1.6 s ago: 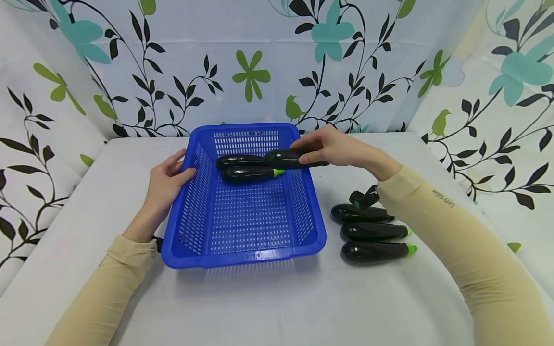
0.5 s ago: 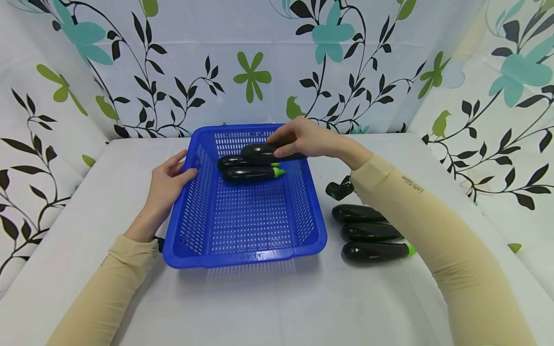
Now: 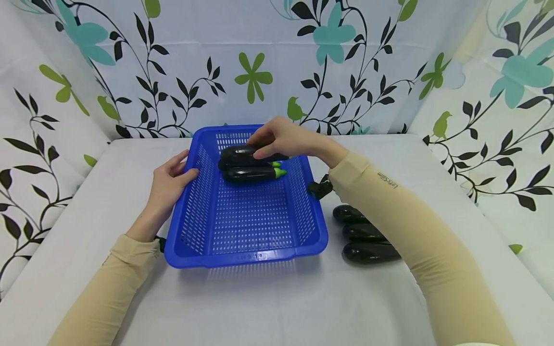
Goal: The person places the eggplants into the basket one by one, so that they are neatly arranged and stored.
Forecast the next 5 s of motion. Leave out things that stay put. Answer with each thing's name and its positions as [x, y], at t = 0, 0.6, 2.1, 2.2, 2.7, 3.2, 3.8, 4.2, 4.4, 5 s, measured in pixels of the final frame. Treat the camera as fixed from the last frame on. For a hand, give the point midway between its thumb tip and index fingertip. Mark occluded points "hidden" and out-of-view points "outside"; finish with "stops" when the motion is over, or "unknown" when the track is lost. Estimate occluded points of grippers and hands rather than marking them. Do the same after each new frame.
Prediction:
dark purple eggplant: [251, 156] [236, 168] [245, 190] stops
right hand: [246, 152] [228, 163] [238, 187] [238, 186] [238, 184] [238, 180] [234, 167] [243, 149] [251, 143] [276, 140]

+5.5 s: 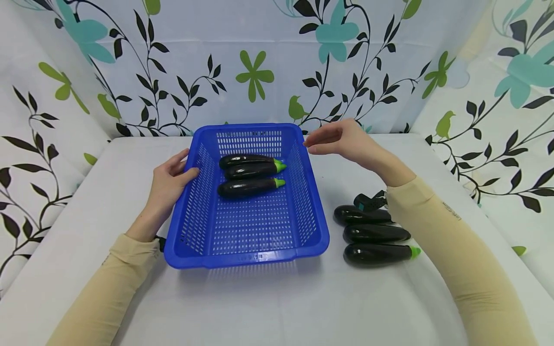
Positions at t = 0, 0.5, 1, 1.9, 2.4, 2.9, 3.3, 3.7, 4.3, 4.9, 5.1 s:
right hand: [304, 145] [326, 167] [345, 180] [366, 207] [366, 211] [364, 213] [364, 213] [363, 213] [364, 211] [364, 205] [364, 202]

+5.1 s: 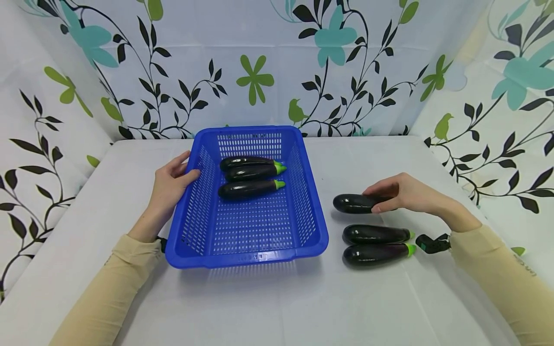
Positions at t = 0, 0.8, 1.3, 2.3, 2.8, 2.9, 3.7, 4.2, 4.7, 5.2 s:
dark purple eggplant: [363, 204] [361, 191] [357, 182] [336, 175] [324, 174] [320, 173] [300, 174] [290, 174] [271, 172] [244, 171]
right hand: [363, 204] [362, 190] [358, 180] [337, 174] [325, 172] [322, 172] [302, 172] [290, 173] [271, 170] [244, 169]

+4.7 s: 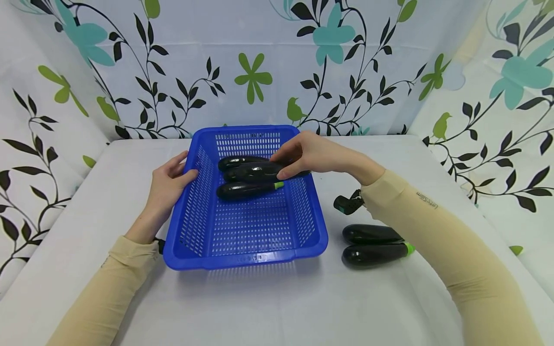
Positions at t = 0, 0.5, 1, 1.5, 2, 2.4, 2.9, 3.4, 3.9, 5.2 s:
dark purple eggplant: [270, 172] [243, 171] [236, 185] [236, 194] [239, 199] [241, 203] [244, 205] stops
right hand: [270, 170] [243, 169] [233, 181] [231, 190] [234, 195] [237, 200] [242, 203] [242, 201] [241, 198] [267, 170]

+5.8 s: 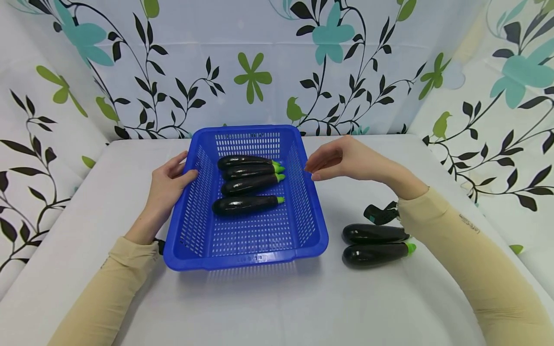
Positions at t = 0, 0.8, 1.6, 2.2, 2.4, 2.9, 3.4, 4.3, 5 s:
dark purple eggplant: [375, 235] [375, 235] [375, 235] [375, 235] [376, 235] [377, 237] [378, 238] [378, 232] [376, 217]
right hand: [306, 172] [336, 195] [353, 210] [356, 219] [357, 220] [359, 226] [360, 232] [360, 227] [358, 212]

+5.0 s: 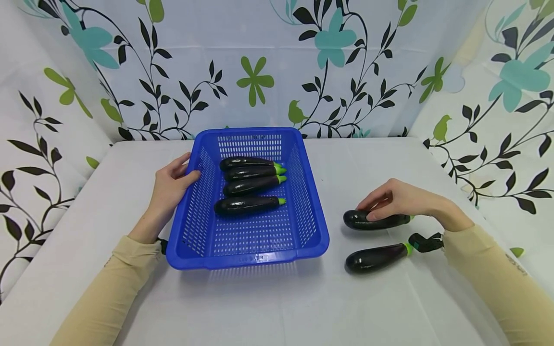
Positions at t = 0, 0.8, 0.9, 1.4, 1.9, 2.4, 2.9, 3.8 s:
dark purple eggplant: [377, 219] [369, 200] [368, 197] [362, 181] [347, 171] [318, 170] [290, 173] [255, 196]
right hand: [359, 214] [351, 193] [349, 190] [343, 174] [329, 164] [299, 163] [269, 169] [231, 197]

